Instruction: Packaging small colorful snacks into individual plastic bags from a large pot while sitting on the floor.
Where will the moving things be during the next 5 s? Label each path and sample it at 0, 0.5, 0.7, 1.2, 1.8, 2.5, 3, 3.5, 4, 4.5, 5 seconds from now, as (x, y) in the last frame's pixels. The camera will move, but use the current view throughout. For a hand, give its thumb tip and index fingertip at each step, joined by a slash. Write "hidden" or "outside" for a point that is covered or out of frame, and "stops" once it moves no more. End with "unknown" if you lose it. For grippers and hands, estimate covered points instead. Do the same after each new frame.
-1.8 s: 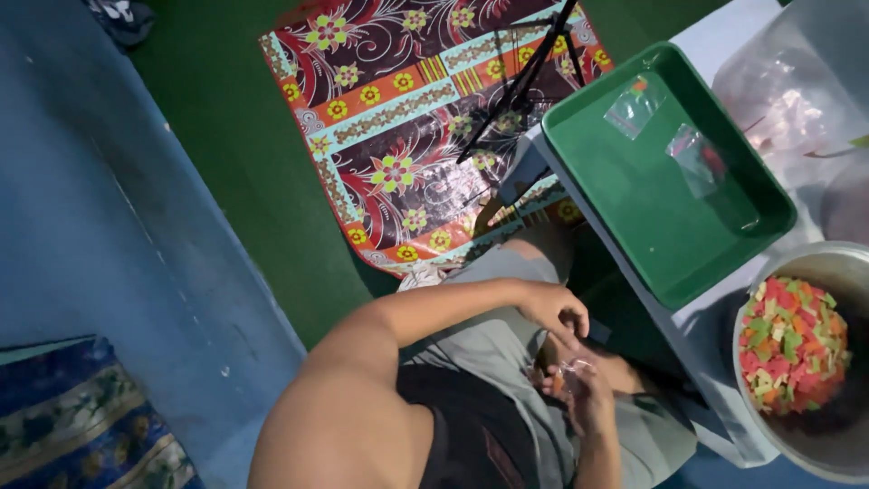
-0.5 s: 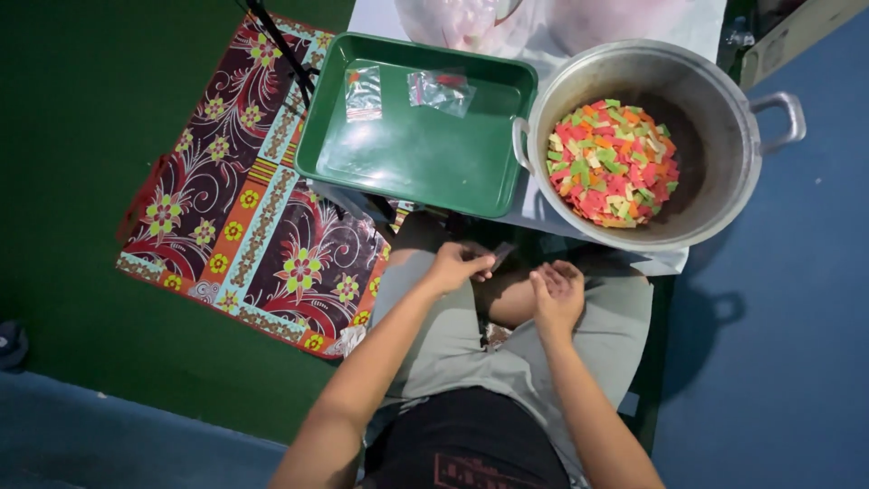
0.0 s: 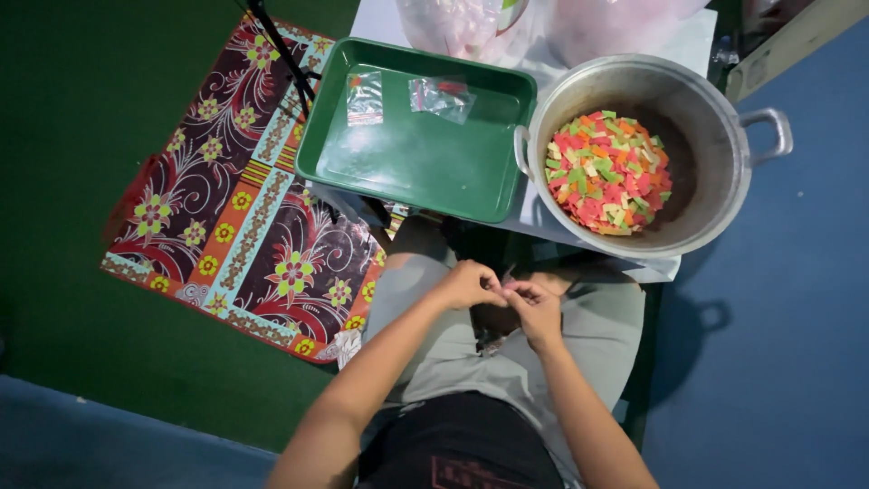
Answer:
small clear zip bag: (505, 288) (506, 286) (497, 277) (511, 279) (601, 284) (660, 128) hidden hidden hidden hidden hidden
small zip bag with orange snack: (364, 99) (364, 99) (364, 99) (364, 99) (364, 99) (364, 99) (364, 99) (364, 99) (348, 96) (407, 196) (474, 310)
left hand: (501, 304)/(496, 296) (497, 287)/(493, 285) (492, 280)/(489, 280) (496, 285)/(494, 275) (485, 275)/(484, 274) (481, 278)/(481, 280) (489, 283)/(487, 284) (439, 259)/(438, 260) (357, 129)/(355, 123) (457, 253)/(461, 250) (464, 315)/(467, 305)
right hand: (501, 291)/(509, 286) (509, 295)/(513, 291) (509, 287)/(531, 262) (522, 286)/(524, 282) (657, 305)/(658, 294) (706, 109)/(710, 96) unknown

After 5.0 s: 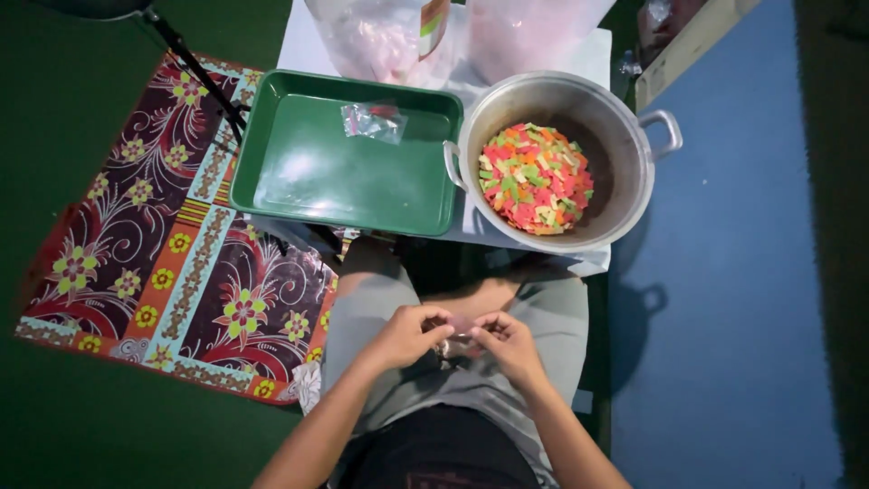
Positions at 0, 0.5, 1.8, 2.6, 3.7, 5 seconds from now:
small zip bag with orange snack: (459, 333) (470, 306) (475, 318) (600, 218) hidden hidden
small zip bag with red snack: (375, 120) (375, 120) (375, 120) (375, 120) (375, 120) (407, 154)
left hand: (450, 334)/(452, 323) (459, 323)/(462, 314) (463, 330)/(458, 329) (421, 304)/(412, 279) (408, 291)/(398, 280) (396, 190)/(390, 189)
right hand: (469, 332)/(473, 324) (486, 321)/(501, 302) (478, 334)/(486, 329) (657, 240)/(653, 234) (604, 81)/(592, 63) (464, 310)/(470, 284)

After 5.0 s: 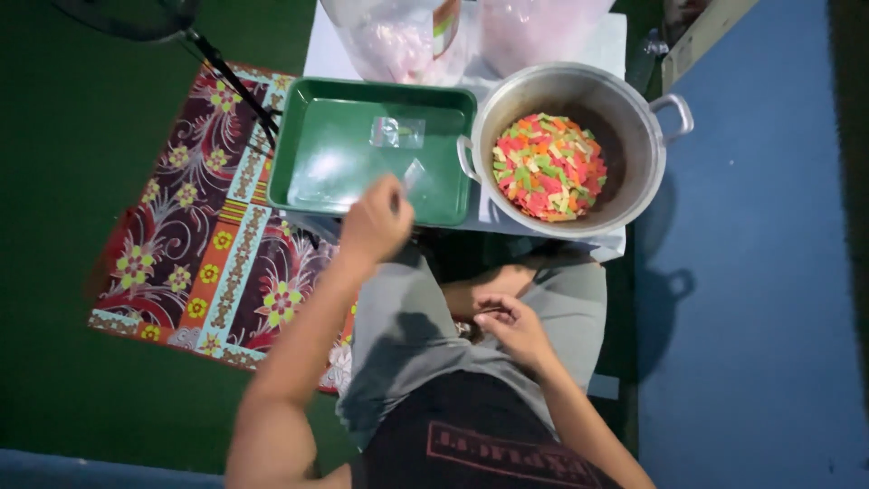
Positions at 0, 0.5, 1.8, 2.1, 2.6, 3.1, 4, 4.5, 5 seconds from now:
small zip bag with red snack: (409, 178) (464, 306) (462, 284) (484, 292) (479, 297) (555, 229) hidden hidden hidden
left hand: (403, 208)/(397, 207) (459, 313)/(456, 298) (446, 301)/(445, 302) (462, 311)/(460, 309) (459, 307)/(453, 307) (459, 301)/(455, 300) (455, 322)/(449, 318) (441, 333)/(440, 328) (425, 318)/(425, 316)
right hand: (477, 323)/(483, 296) (477, 308)/(477, 301) (473, 317)/(479, 309) (467, 307)/(471, 302) (477, 305)/(489, 279) (598, 238)/(601, 242) unknown

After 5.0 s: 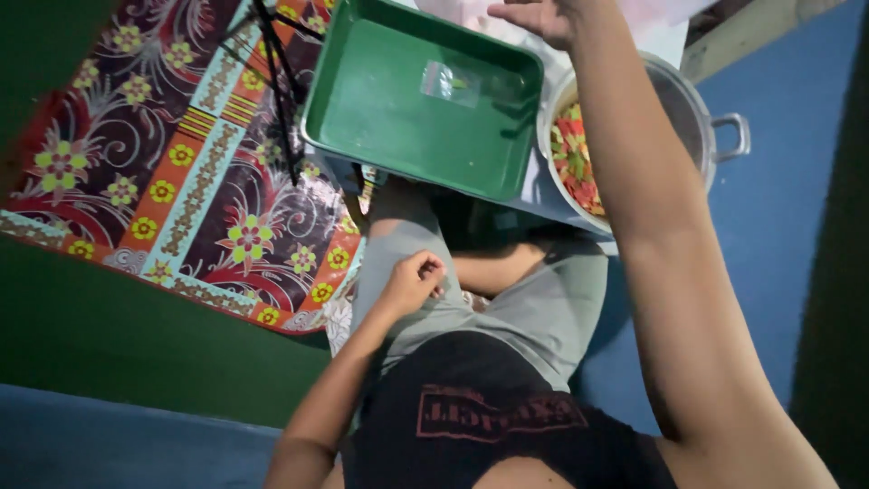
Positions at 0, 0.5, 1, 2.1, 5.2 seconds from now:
translucent plastic bucket with label: hidden outside outside (404, 21) hidden
bunch of small snack bags: hidden outside hidden (456, 42) (446, 110)
left hand: (440, 274)/(440, 273) (454, 268)/(456, 241) unknown

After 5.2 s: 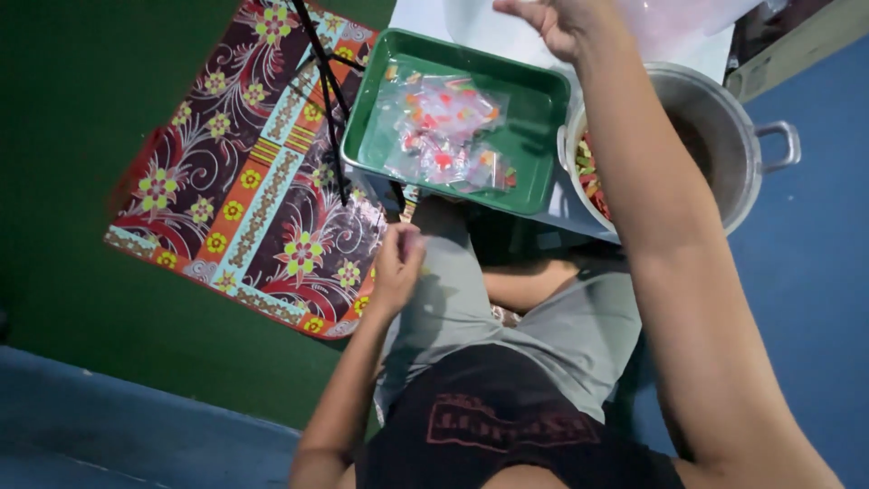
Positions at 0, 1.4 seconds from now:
small clear zip bag: (411, 244) (472, 257)
left hand: (419, 245)/(417, 231) (456, 254)/(458, 252)

